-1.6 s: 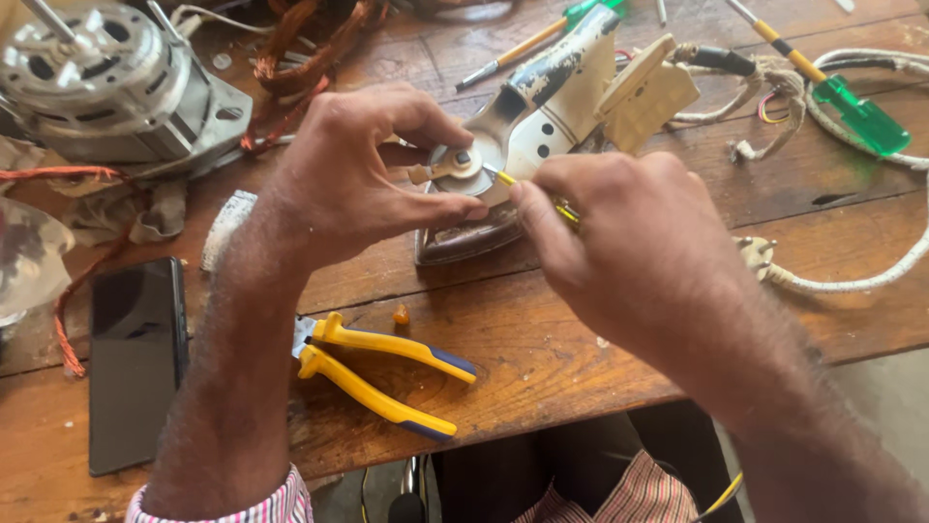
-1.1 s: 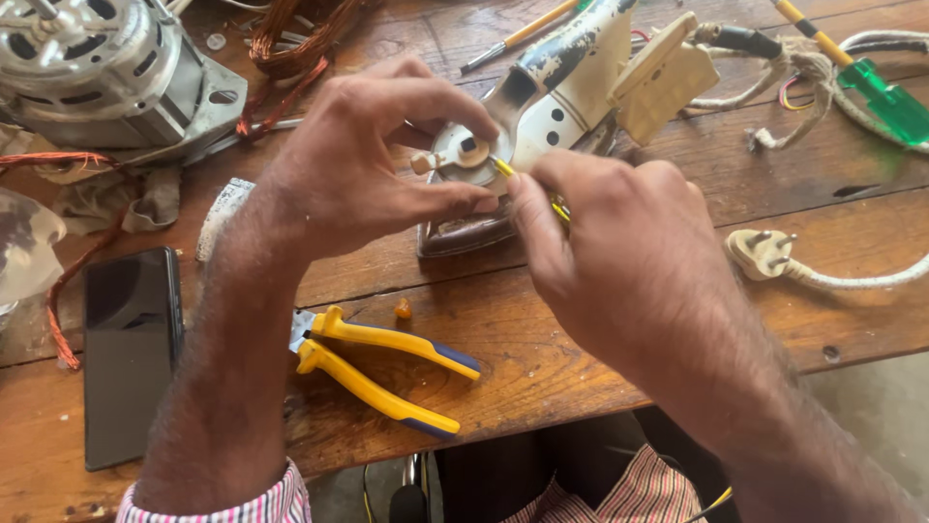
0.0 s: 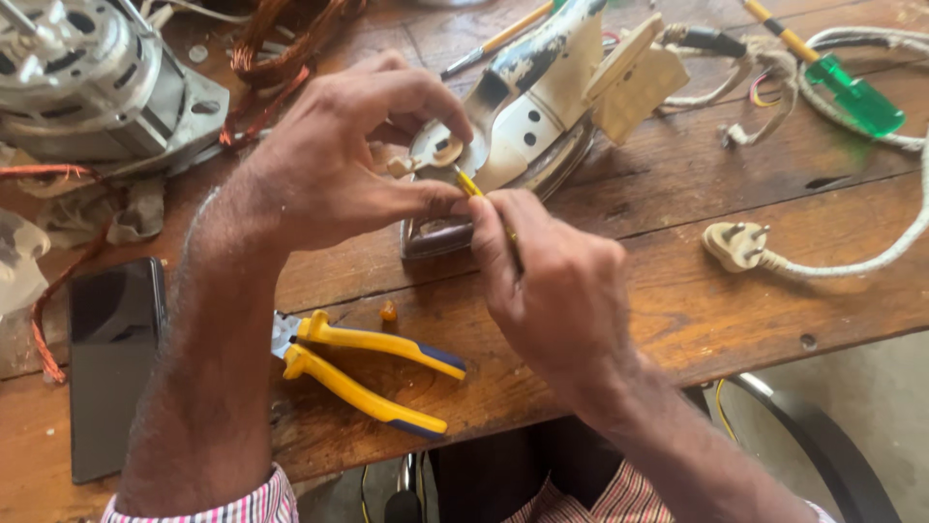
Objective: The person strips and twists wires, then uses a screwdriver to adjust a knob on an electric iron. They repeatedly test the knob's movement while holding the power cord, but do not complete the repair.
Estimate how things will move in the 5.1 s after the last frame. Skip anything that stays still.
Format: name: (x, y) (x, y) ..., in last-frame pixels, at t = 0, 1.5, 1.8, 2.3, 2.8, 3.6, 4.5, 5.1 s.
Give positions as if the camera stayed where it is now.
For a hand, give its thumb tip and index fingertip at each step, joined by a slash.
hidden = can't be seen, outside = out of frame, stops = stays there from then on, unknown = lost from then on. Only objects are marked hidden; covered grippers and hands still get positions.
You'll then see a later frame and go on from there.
yellow tester screwdriver: (491, 214) (561, 293) (560, 294) (567, 288) (566, 282) (564, 290) stops
small white plastic dial lever: (434, 148) hidden hidden hidden hidden (379, 164) hidden hidden
left hand: (462, 205)/(450, 127) (404, 163)/(427, 138) (424, 164)/(433, 142) (433, 158)/(405, 158) (410, 147)/(423, 133) outside (450, 144)/(422, 158) (419, 153)/(427, 119)
right hand: (470, 198)/(472, 206) (547, 294)/(548, 279) (544, 293)/(545, 278) (547, 292)/(546, 278) (547, 284)/(545, 272) (544, 290)/(543, 274) (549, 287)/(550, 273) (551, 286)/(551, 273)

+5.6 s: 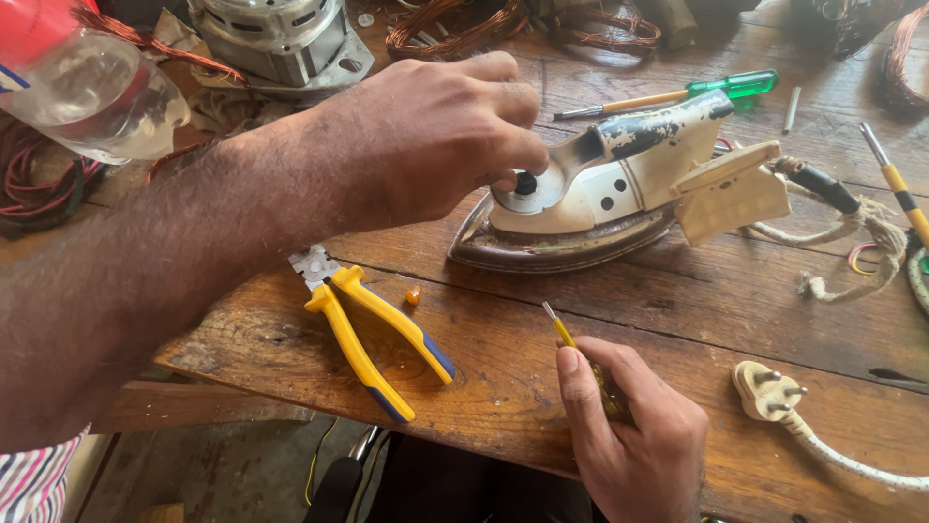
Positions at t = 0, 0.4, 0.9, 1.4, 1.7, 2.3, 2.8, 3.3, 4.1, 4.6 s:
left hand: (495, 173)/(524, 165) (508, 160)/(558, 166) (496, 155)/(555, 167) (498, 164)/(552, 168) (493, 163)/(540, 165) (478, 174)/(520, 146) (465, 185)/(498, 165) (491, 190)/(505, 167) (489, 181)/(470, 172) (484, 183)/(461, 182)

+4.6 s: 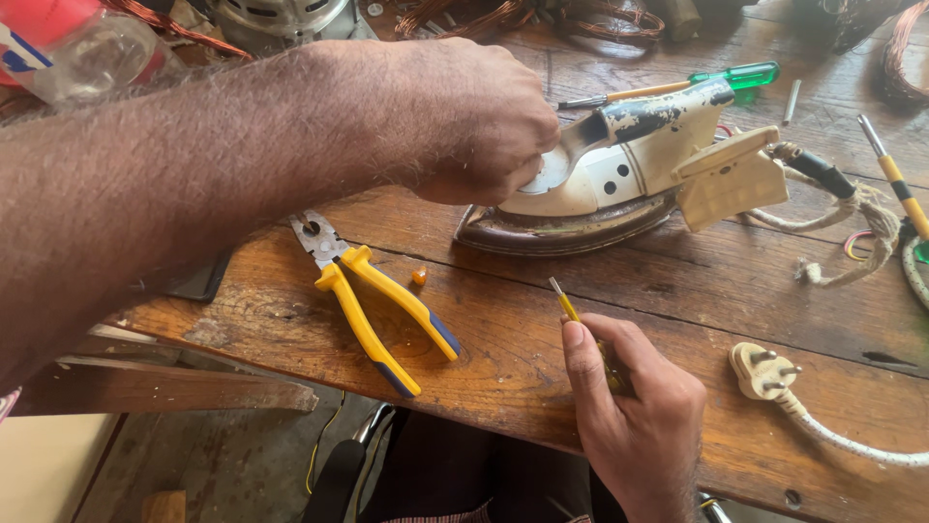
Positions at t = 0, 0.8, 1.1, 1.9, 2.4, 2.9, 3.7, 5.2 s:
left hand: (490, 168)/(469, 167) (500, 159)/(476, 161) (499, 162)/(473, 163) (505, 129)/(506, 108) (492, 156)/(553, 143) (493, 152)/(525, 133) (487, 164)/(521, 147) (551, 159)/(513, 163)

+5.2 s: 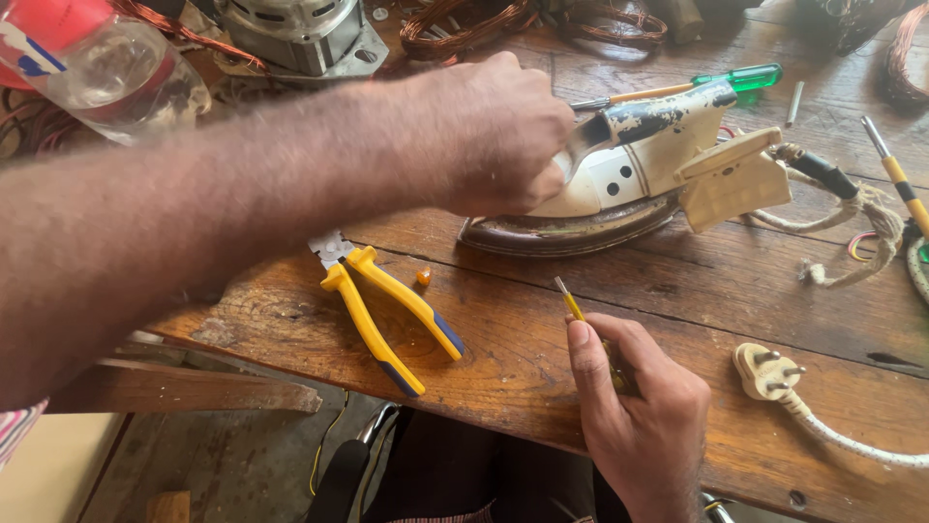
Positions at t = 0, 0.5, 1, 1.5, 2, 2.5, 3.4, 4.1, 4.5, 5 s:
yellow tester screwdriver: (595, 337) (599, 326) (636, 324) stops
yellow and black test wires: (318, 450) (318, 450) (318, 450) (318, 450) (318, 450) outside outside outside outside outside
left hand: (555, 161)/(517, 165) (478, 406)/(481, 390) (450, 431)/(481, 437) (449, 444)/(477, 438) (437, 462)/(457, 445) (333, 469)/(336, 446) (186, 414)/(198, 424) outside outside outside
right hand: (580, 328)/(581, 317) (584, 313)/(593, 300) (459, 469)/(449, 433) (472, 474)/(472, 420) (486, 492)/(490, 460) outside outside outside outside outside

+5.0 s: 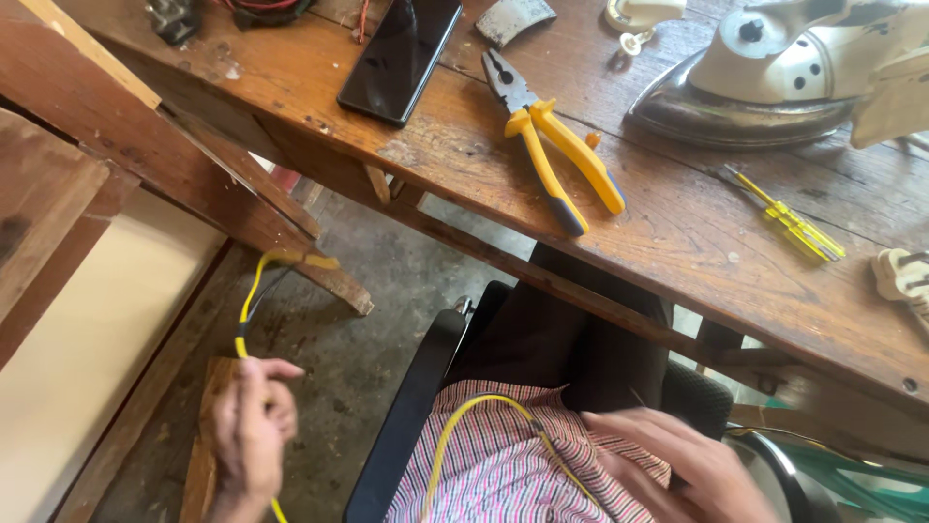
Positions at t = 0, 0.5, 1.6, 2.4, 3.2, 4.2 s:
yellow and black test wires: (457, 414) (534, 399) (789, 425) (772, 409) (762, 438) (881, 420)
left hand: (245, 363)/(292, 371) (494, 461)/(487, 433) (851, 297)/(843, 284) (842, 314)/(820, 316) (864, 350)/(834, 351) (915, 424)/(863, 389)
right hand: (602, 468)/(589, 420) (645, 326)/(571, 270) outside outside outside (898, 339)/(902, 319)

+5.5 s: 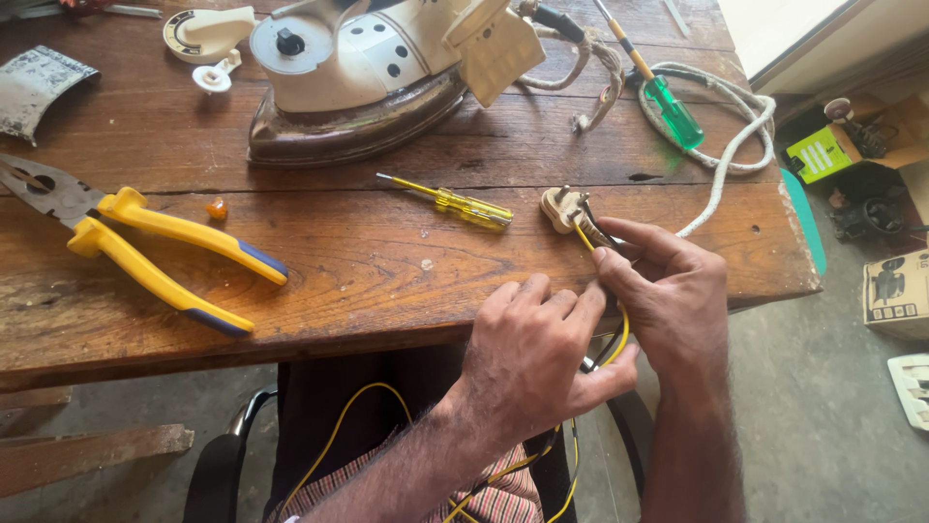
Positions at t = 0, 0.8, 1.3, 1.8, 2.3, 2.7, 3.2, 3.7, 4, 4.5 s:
yellow and black test wires: (613, 353) (589, 372) (586, 387) (588, 382) stops
left hand: (628, 355)/(587, 308) (279, 76)/(268, 52) (296, 45)/(267, 32) (289, 50)/(277, 41) (285, 43)/(273, 36) (269, 39)/(278, 42) (268, 43)/(265, 37) (225, 36)/(256, 28) (228, 16)/(262, 4) (231, 15)/outside

